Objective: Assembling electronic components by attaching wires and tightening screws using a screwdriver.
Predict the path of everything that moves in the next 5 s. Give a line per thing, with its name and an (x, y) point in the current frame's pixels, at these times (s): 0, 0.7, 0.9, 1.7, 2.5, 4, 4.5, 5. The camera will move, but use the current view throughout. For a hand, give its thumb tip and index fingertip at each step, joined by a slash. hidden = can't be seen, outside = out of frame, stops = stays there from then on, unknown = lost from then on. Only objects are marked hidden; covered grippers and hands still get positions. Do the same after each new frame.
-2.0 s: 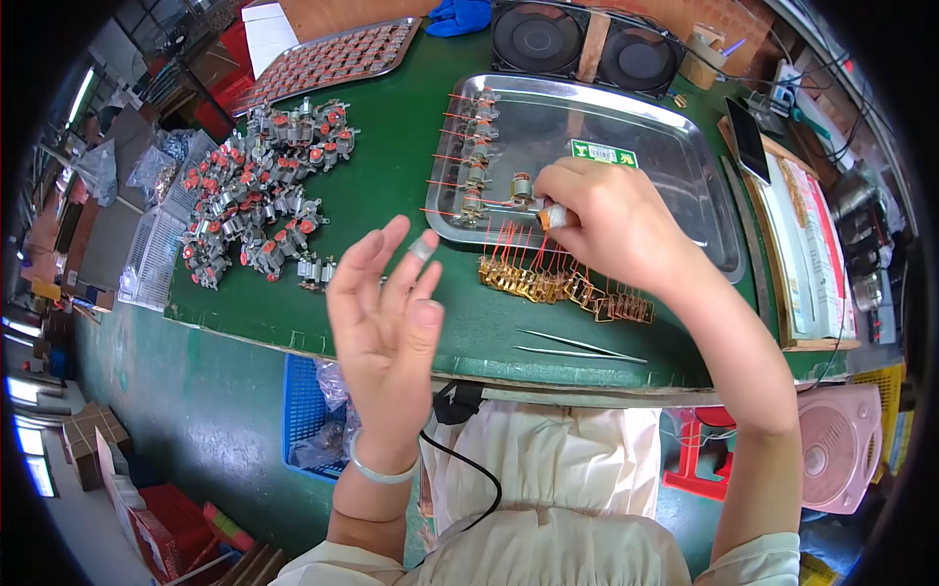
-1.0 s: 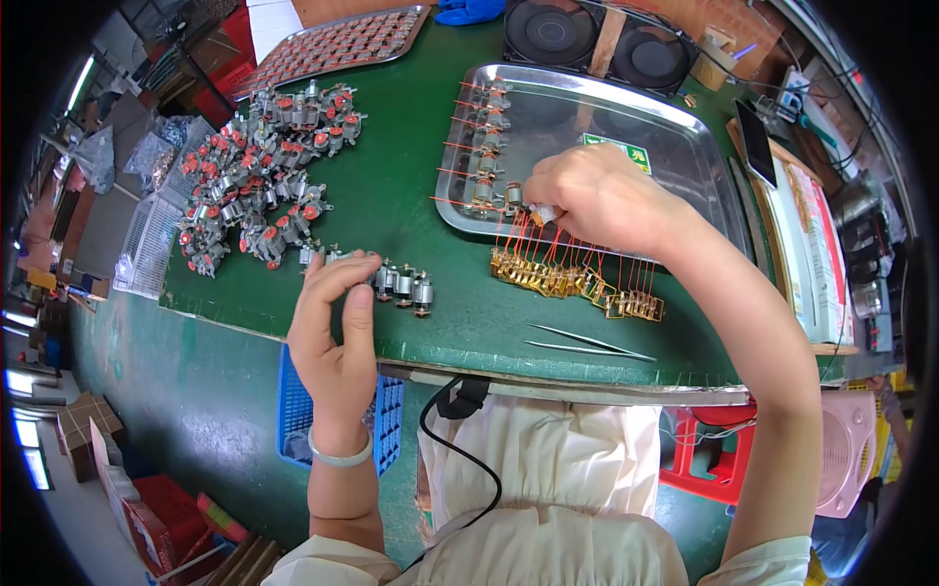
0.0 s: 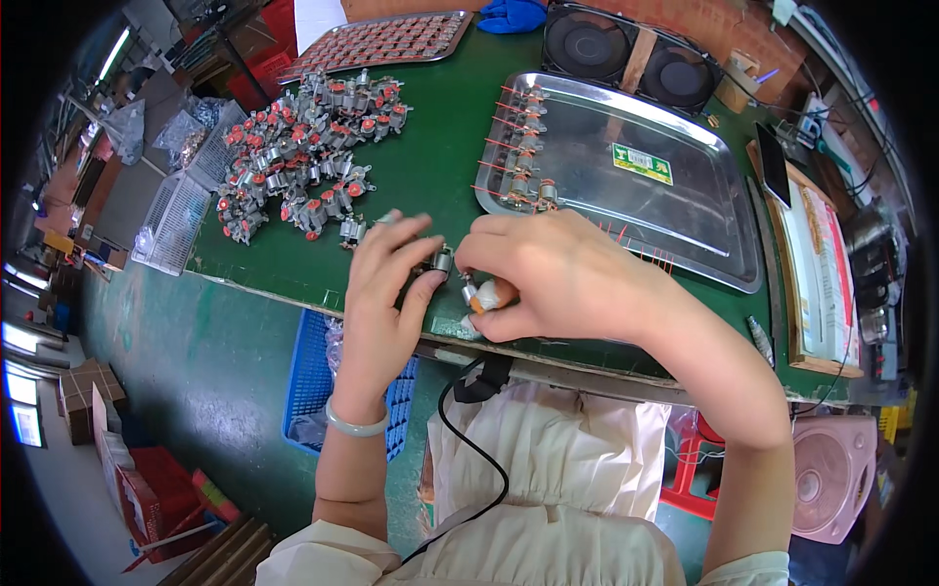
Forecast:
orange-handled screwdriver: (493, 296) (584, 337) (626, 310) (694, 334) (693, 311) (637, 328) stops
small silver cylindrical component: (471, 293) (554, 281) (577, 290) (584, 276) (632, 312) (583, 257) (578, 255) (567, 263)
brass frame with red wire: hidden hidden hidden (680, 306) (641, 312) (587, 249) (582, 247) (571, 254)
left hand: (432, 274)/(436, 245) (539, 292)/(542, 255) (549, 290)/(565, 261) (572, 273)/(572, 251) (619, 303)/(617, 284) (569, 268)/(561, 220) (559, 267)/(552, 218) (554, 280)/(541, 223)
right hand: (493, 316)/(488, 278) (585, 307)/(587, 278) (602, 302)/(607, 283) (683, 332)/(696, 276) (658, 315)/(648, 267) (649, 349)/(641, 313) (664, 333)/(633, 301) (661, 344)/(642, 330)

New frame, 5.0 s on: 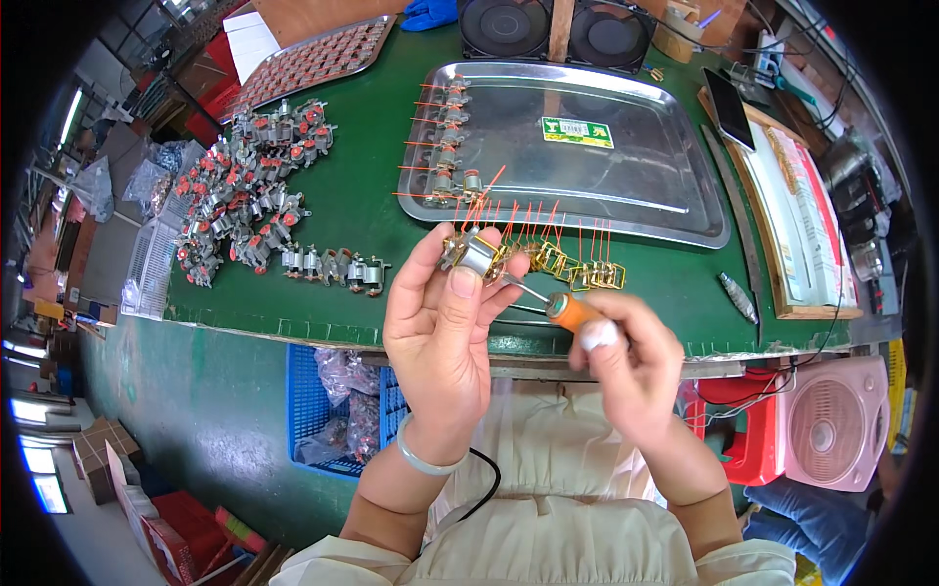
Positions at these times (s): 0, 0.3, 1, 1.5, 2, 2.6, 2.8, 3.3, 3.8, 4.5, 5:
orange-handled screwdriver: (575, 315) (581, 315) (566, 316) (567, 341) (600, 253) (538, 222) (540, 218) (540, 221) (528, 222) (524, 218) (522, 229)
small silver cylindrical component: (475, 256) (479, 259) (477, 260) (479, 267) (494, 297) stops
brass frame with red wire: (481, 246) (485, 248) (483, 249) (486, 258) (497, 292) stops
left hand: (463, 277)/(444, 221) (465, 280)/(446, 222) (462, 277)/(445, 223) (461, 288)/(446, 231) (489, 315)/(486, 270) (491, 321)/(489, 281) (491, 321)/(489, 281) (488, 321)/(488, 284) (493, 318)/(492, 283) stops
right hand: (600, 324)/(585, 310) (620, 325)/(596, 301) (597, 314)/(578, 313) (590, 287)/(561, 350) (585, 275)/(598, 188) (542, 229)/(553, 141) (538, 219)/(547, 148) (539, 225)/(545, 149) (520, 237)/(508, 164) (526, 198)/(514, 131) (532, 203)/(511, 139)

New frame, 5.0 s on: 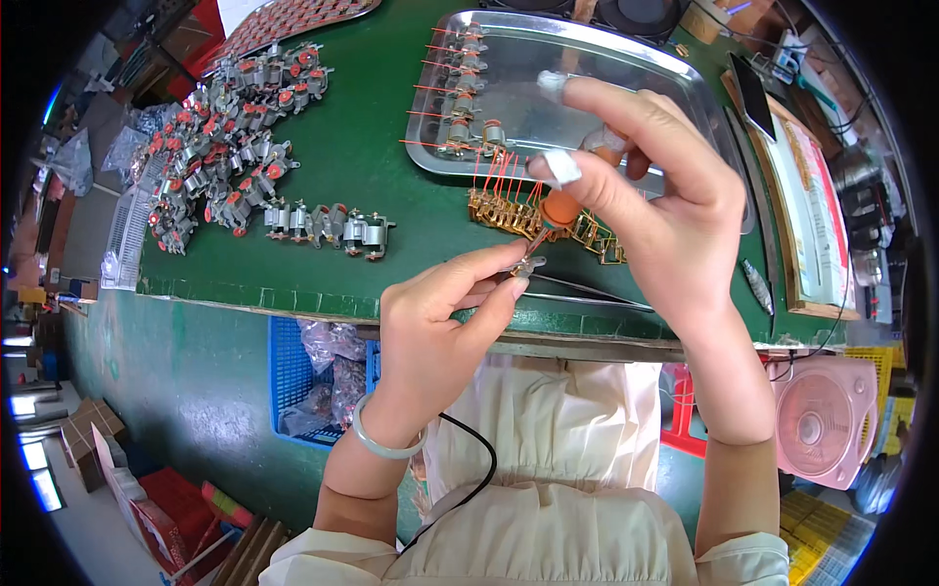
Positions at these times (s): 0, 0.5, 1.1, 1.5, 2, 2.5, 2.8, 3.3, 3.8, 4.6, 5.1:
orange-handled screwdriver: (574, 192) (578, 197) (670, 213) (679, 259) (683, 291) (649, 307) (635, 322) (610, 316) (665, 327) (674, 316) (669, 317)
metal tweezers: (590, 294) (590, 294) (590, 294) hidden hidden hidden hidden (581, 292) (604, 281) (598, 308) (593, 314)
small silver cylindrical component: (522, 270) (522, 271) (525, 254) (574, 282) (581, 282) (583, 256) (588, 257) (541, 246) (545, 234) (558, 245) (544, 238)
brass frame with red wire: (522, 267) (522, 268) (524, 260) (558, 282) (566, 283) (576, 264) (578, 264) (527, 254) (533, 236) (544, 241) (527, 234)
left hand: (516, 285)/(518, 246) (515, 286)/(516, 248) (513, 270)/(518, 221) (536, 252)/(563, 227) (544, 253)/(568, 235) (563, 266)/(552, 244) (555, 259)/(550, 241) (509, 246)/(514, 227) (523, 257)/(513, 240) (555, 287)/(535, 250) (543, 281)/(507, 240)
right hand: (587, 163)/(570, 86) (603, 195)/(568, 94) (647, 217)/(642, 197) (623, 251)/(599, 227) (623, 286)/(619, 252) (590, 290)/(592, 258) (582, 288)/(610, 257) (582, 306)/(599, 265) (622, 311)/(628, 262) (632, 329)/(621, 301) (618, 335)/(598, 313)

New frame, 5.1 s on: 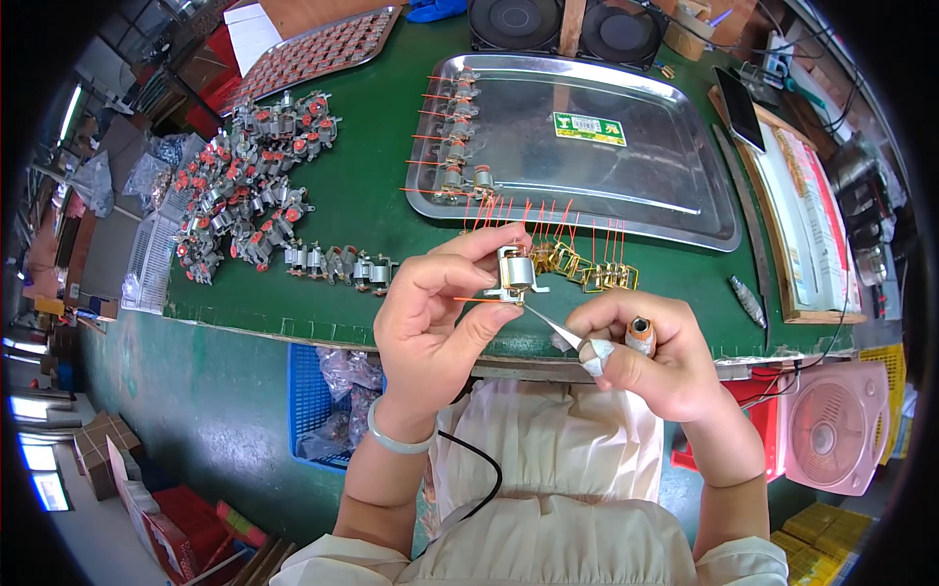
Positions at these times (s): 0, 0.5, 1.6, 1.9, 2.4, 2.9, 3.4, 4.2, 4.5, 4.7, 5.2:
orange-handled screwdriver: (640, 335) (660, 321) (643, 309) (651, 318) (630, 320) (618, 296) (620, 297) (617, 331) (624, 318) (583, 311) (554, 180)
metal tweezers: (569, 337) (588, 323) (588, 331) (580, 319) (572, 328) (565, 335) stops
small silver cylindrical component: (516, 272) (496, 278) (521, 285) (495, 277) (522, 296) (534, 300) (537, 316) (538, 318) (525, 287) (511, 266) (516, 175)
brass frame with red wire: (502, 270) (482, 272) (510, 274) (485, 277) (514, 296) (527, 291) (526, 305) (527, 307) (513, 283) (499, 265) (513, 182)
left hand: (518, 309)/(484, 276) (487, 309)/(464, 268) (498, 314)/(498, 267) (476, 300)/(474, 262) (479, 297)/(503, 276) (494, 295)/(519, 287) (498, 304)/(513, 302) (497, 312)/(507, 305) (491, 298)/(492, 290) (483, 287)/(484, 275) (347, 278)/(339, 248)
right hand: (591, 355)/(573, 336) (613, 348)/(584, 325) (613, 325)/(573, 319) (601, 340)/(574, 314) (584, 313)/(577, 251) (585, 298)/(566, 271) (588, 313)/(571, 293) (595, 322)/(565, 278) (590, 322)/(589, 292) (561, 305)/(567, 280) (554, 186)/(551, 174)

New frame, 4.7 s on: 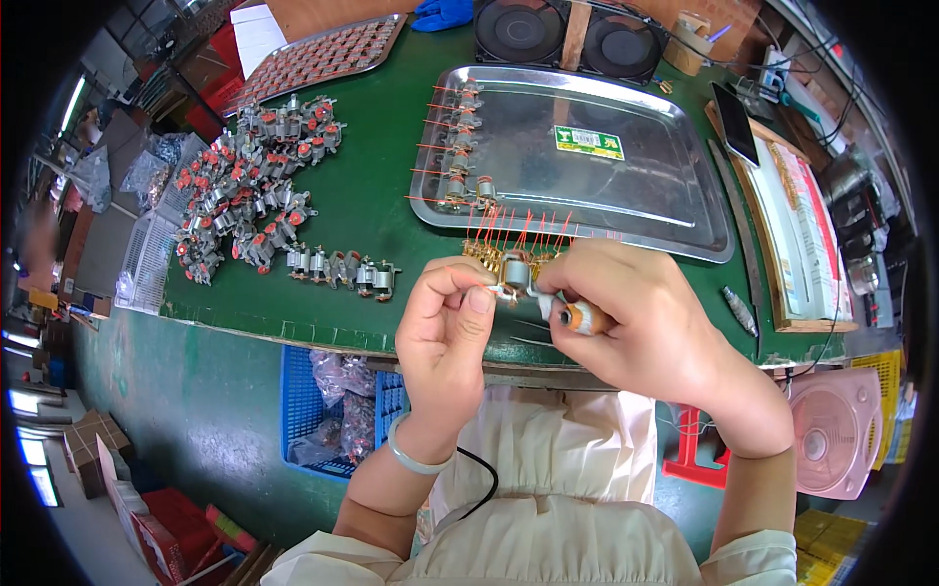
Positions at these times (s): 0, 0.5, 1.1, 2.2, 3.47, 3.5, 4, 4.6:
orange-handled screwdriver: (584, 318) (554, 192) (560, 191) (533, 281) (664, 305) (659, 309) (679, 287) (675, 287)
small silver cylindrical component: (515, 274) (517, 186) stops
small silver cylindrical component: (384, 280) (384, 280) (384, 280) (456, 285) (532, 257) (534, 258) (601, 295) (603, 294)
brass frame with red wire: (503, 272) (515, 193) (520, 197) stops
left hand: (488, 293)/(489, 282) (354, 281)/(347, 252) (379, 298)/(383, 256) (459, 307)/(449, 252) (529, 267)/(519, 227) (530, 266)/(523, 232) (590, 293)/(585, 273) (594, 292)/(587, 269)
right hand: (562, 312)/(569, 288) (555, 198)/(552, 186) (563, 199)/(556, 185) (482, 313)/(473, 269) (648, 303)/(647, 256) (645, 306)/(644, 257) (643, 299)/(633, 229) (631, 289)/(630, 242)

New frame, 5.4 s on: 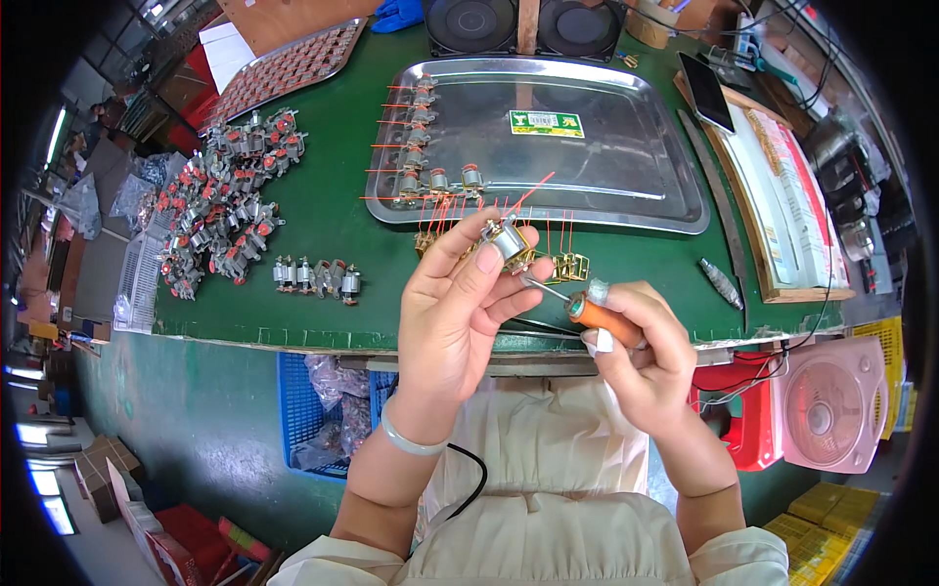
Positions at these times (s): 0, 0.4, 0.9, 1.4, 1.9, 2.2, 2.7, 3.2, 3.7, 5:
orange-handled screwdriver: (599, 318) (583, 309) (580, 299) (580, 314) (556, 339) (636, 311) (626, 345) (594, 333) (594, 323) (660, 255)
metal tweezers: (543, 328) (543, 328) (543, 328) (543, 328) (511, 332) (586, 288) (671, 287) (671, 287) (671, 287) hidden
small silver cylindrical component: (506, 240) (502, 237) (494, 236) (481, 238) (400, 229) (423, 240) (514, 253) (510, 248) (507, 248) (547, 309)
brass frame with red wire: (518, 243) (514, 240) (503, 230) (489, 229) (407, 220) (430, 231) (527, 253) (522, 249) (519, 248) (549, 305)
left hand: (481, 248)/(488, 207) (480, 249)/(481, 207) (478, 252)/(469, 208) (459, 257)/(455, 209) (385, 249)/(381, 207) (398, 255)/(394, 213) (493, 270)/(492, 219) (485, 263)/(492, 219) (487, 260)/(490, 217) (543, 325)/(548, 285)
right hand: (593, 338)/(600, 291) (585, 330)/(587, 302) (579, 332)/(573, 303) (584, 321)/(578, 276) (558, 348)/(557, 309) (627, 321)/(631, 300) (620, 357)/(639, 310) (591, 349)/(603, 323) (592, 341)/(599, 307) (641, 288)/(666, 207)

